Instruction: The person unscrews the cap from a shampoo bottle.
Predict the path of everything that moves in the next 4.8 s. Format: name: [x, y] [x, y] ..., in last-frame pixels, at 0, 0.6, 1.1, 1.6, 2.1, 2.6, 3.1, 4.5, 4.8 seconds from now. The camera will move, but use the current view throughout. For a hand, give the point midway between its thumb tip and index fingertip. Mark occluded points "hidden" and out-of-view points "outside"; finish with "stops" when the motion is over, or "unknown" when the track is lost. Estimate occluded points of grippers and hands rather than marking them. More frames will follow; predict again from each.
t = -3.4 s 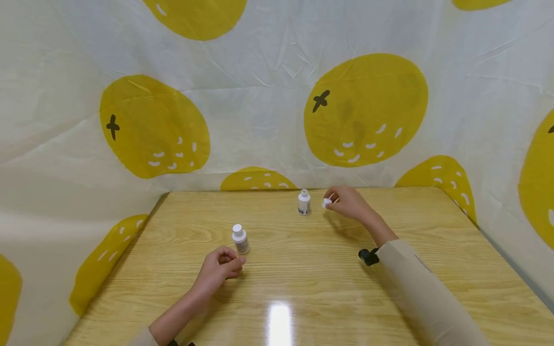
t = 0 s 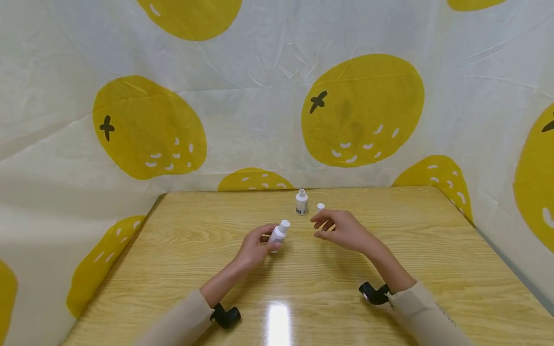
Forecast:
small white shampoo bottle: [277, 237] [293, 240] [296, 243] stops
small white bottle cap: [285, 225] [303, 230] stops
left hand: [287, 236] [304, 239] [307, 241] [308, 243] [308, 245] stops
right hand: [319, 230] [313, 230] [312, 232] [311, 233] [310, 235] stops

